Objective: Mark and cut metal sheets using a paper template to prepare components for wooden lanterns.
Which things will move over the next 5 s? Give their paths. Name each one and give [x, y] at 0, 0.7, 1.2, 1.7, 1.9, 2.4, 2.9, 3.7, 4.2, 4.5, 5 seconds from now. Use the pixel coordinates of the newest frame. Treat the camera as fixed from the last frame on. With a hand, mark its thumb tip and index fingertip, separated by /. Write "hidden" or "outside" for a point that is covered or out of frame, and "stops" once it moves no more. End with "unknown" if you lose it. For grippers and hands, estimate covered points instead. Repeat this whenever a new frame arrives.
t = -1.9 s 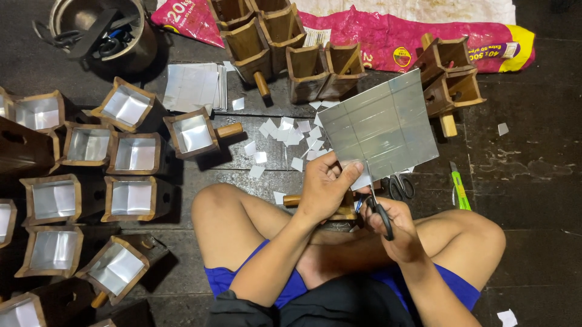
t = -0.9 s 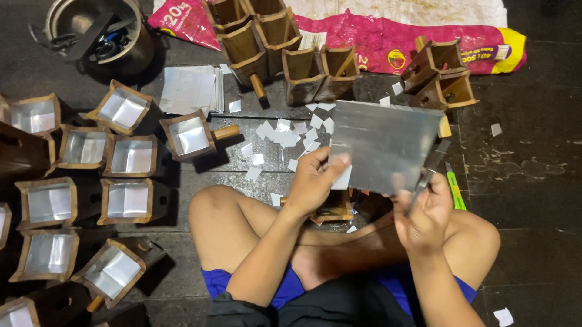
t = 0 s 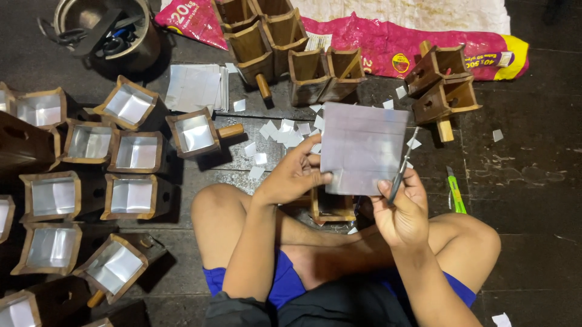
scored silver metal sheet: [363, 150] [384, 146] [385, 142] [372, 138] [337, 126] [338, 127] [339, 124] [343, 128] [341, 127] [344, 128] [346, 128]
black-handled scissors: [400, 171] [414, 174] [415, 173] [402, 171] [377, 198] [361, 204] [359, 197] [364, 199] [362, 198] [365, 198] [367, 197]
left hand: [335, 181]/[337, 135] [332, 162]/[321, 123] [345, 160]/[346, 163] [360, 168]/[356, 170] [334, 148]/[332, 153] [340, 152]/[339, 163] [339, 148]/[341, 159] [344, 154]/[325, 178] [343, 154]/[334, 172] [346, 157]/[340, 171] [348, 156]/[345, 170]
right hand: [380, 179]/[395, 174] [390, 183]/[420, 178] [390, 181]/[412, 177] [378, 176]/[403, 173] [362, 204]/[372, 194] [355, 215]/[350, 213] [355, 205]/[347, 208] [361, 211]/[356, 216] [358, 209]/[362, 221] [363, 209]/[359, 219] [363, 208]/[359, 217]

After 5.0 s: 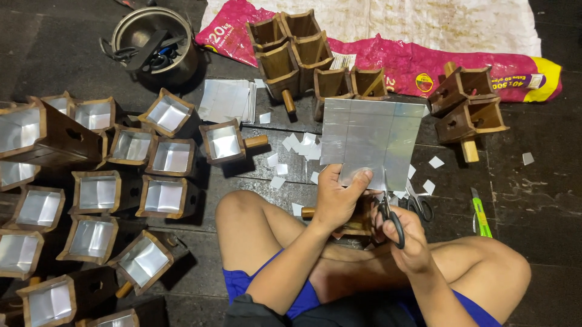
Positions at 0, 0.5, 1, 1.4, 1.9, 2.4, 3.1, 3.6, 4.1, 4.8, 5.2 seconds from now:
scored silver metal sheet: [370, 144] [370, 144] [375, 138] [361, 129] [408, 145] [400, 142] stops
left hand: [371, 171]/[368, 184] [372, 171]/[366, 184] [381, 182]/[371, 166] [356, 168]/[344, 148] [369, 169]/[366, 155] [370, 170]/[366, 157] [370, 168]/[366, 158] [370, 169]/[366, 161] [371, 169]/[368, 163] stops
right hand: [385, 223]/[380, 232] [382, 222]/[383, 234] [383, 219]/[381, 231] [388, 231]/[378, 239] [378, 228]/[372, 242] [383, 223]/[374, 236] [381, 224]/[373, 235] [382, 223]/[377, 235] [384, 221]/[380, 234] [387, 219]/[380, 227] [382, 222]/[381, 232]

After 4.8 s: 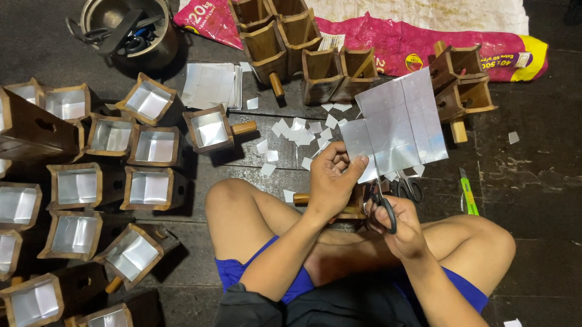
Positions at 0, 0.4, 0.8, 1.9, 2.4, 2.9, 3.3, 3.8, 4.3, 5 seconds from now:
scored silver metal sheet: [395, 125] [393, 126] [381, 127] [400, 141] [355, 119] [366, 131] stops
black-handled scissors: [381, 200] [380, 203] [414, 201] [419, 169] [380, 206] [376, 199] [377, 201] [377, 200] [377, 201] [381, 196]
left hand: [364, 156]/[360, 149] [364, 158]/[359, 151] [347, 146]/[344, 137] [386, 180]/[381, 154] [353, 153]/[352, 163] [357, 162]/[357, 164] [356, 163]/[355, 165] [361, 159]/[354, 180] [362, 158]/[354, 181] [362, 158]/[360, 177]
right hand: [377, 206]/[371, 215] [372, 209]/[371, 219] [410, 204]/[392, 206] [392, 177]/[422, 169] [374, 218]/[372, 220] [373, 209]/[365, 211] [371, 209]/[365, 215] [372, 210]/[372, 220] [369, 213]/[366, 217] [378, 208]/[373, 219]

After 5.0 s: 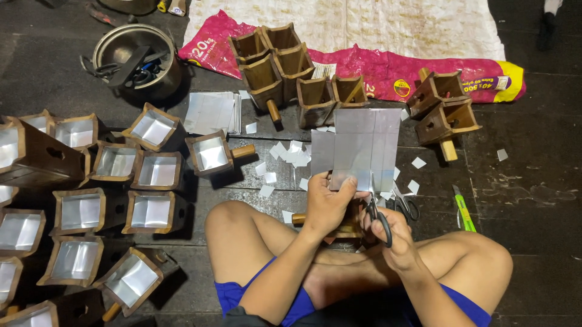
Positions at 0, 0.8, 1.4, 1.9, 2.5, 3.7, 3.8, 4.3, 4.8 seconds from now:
scored silver metal sheet: [359, 151] [356, 149] [354, 144] [351, 138] [375, 148] [379, 150] stops
left hand: [356, 176]/[355, 194] [356, 175]/[353, 191] [358, 176]/[352, 167] [335, 168]/[314, 144] [350, 171]/[351, 168] [359, 179]/[353, 178] [360, 178]/[349, 180] [361, 179]/[353, 180] [362, 181]/[358, 175]
right hand: [374, 223]/[370, 235] [368, 222]/[371, 234] [366, 219]/[366, 229] [373, 236]/[368, 242] [369, 227]/[370, 239] stops

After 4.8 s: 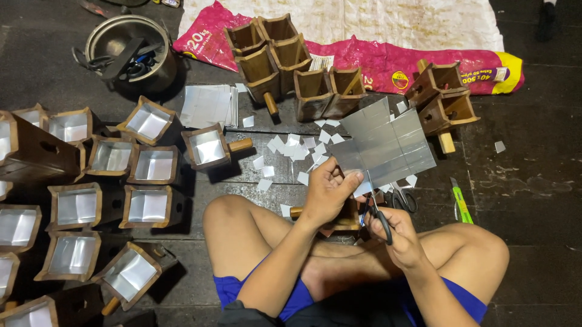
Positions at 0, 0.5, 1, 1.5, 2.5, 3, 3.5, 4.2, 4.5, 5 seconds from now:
scored silver metal sheet: [383, 145] [383, 146] [380, 144] [356, 137] [351, 145] [359, 145] [341, 136] [347, 140] stops
black-handled scissors: [377, 212] [377, 211] [376, 210] [377, 211] [432, 175] [401, 171] [371, 211] [370, 206] stops
left hand: [361, 176]/[358, 170] [362, 176]/[360, 166] [361, 175]/[358, 167] [352, 165]/[361, 177] [338, 163]/[330, 155] [360, 172]/[352, 164] [342, 162]/[335, 158] [352, 168]/[342, 166] [352, 168]/[345, 165] [356, 169]/[348, 165]
right hand: [372, 222]/[378, 234] [372, 222]/[377, 234] [370, 220]/[378, 233] [370, 226]/[362, 224] [411, 179]/[435, 170] [385, 180]/[414, 174] [364, 221]/[362, 223] [366, 212]/[362, 222] stops

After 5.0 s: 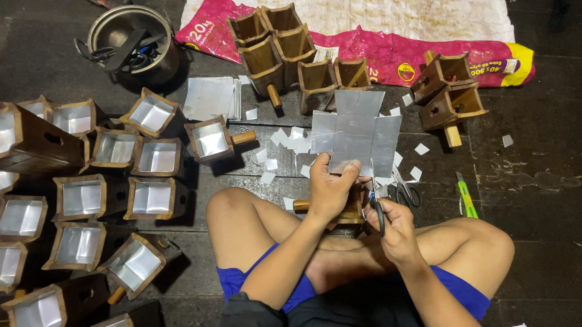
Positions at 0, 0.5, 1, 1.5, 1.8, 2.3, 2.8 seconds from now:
scored silver metal sheet: [355, 134] [359, 136] [359, 136] [359, 136] [359, 136] [344, 122] [374, 133]
left hand: [361, 164]/[352, 160] [362, 166]/[354, 161] [362, 166]/[354, 161] [362, 167]/[353, 162] [362, 166]/[352, 159] [333, 155]/[305, 135] [350, 160]/[346, 150]
right hand: [367, 209]/[367, 219] [372, 208]/[369, 216] [373, 208]/[368, 216] [372, 209]/[369, 216] [371, 208]/[371, 216] [382, 225]/[374, 229] [368, 214]/[363, 225]

